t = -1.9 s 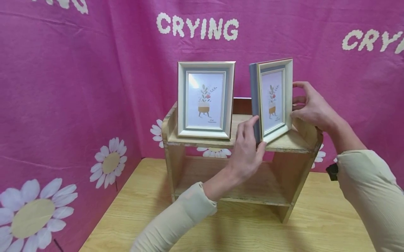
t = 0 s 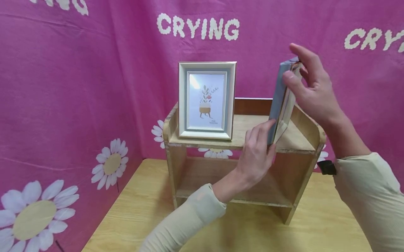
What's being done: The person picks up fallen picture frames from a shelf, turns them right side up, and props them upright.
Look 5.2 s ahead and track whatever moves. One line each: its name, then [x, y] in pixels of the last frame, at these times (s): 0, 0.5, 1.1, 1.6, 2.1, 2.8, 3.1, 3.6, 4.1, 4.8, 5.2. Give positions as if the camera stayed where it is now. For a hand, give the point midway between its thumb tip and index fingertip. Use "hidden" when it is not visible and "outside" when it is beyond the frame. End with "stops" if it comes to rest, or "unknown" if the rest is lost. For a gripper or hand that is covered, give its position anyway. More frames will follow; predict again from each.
left hand: [273, 132] [264, 125] [266, 123] [264, 123] [262, 124] [260, 126] [261, 127] [261, 128] [263, 127] [261, 124] [257, 124]
right hand: [288, 65] [279, 77] [281, 78] [276, 78] [276, 78] [277, 81] [283, 82] [287, 82] [290, 82] [283, 81] [276, 81]

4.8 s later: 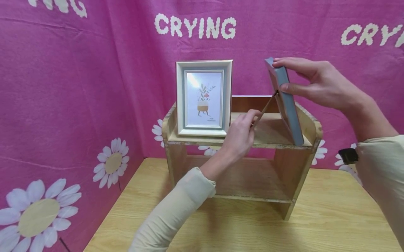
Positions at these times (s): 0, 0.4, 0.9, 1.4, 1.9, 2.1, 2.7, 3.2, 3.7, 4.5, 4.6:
silver and blue picture frame: [285, 102] [284, 102] [282, 103] [279, 103] [276, 102] [275, 102] [275, 98] stops
left hand: [257, 121] [254, 121] [254, 119] [254, 118] [253, 116] [258, 113] [272, 114] [272, 114] [267, 114] [260, 114] [259, 113]
right hand: [278, 78] [271, 78] [267, 77] [263, 75] [256, 73] [258, 68] [279, 59] [282, 61] [284, 63] [289, 65] [289, 66]

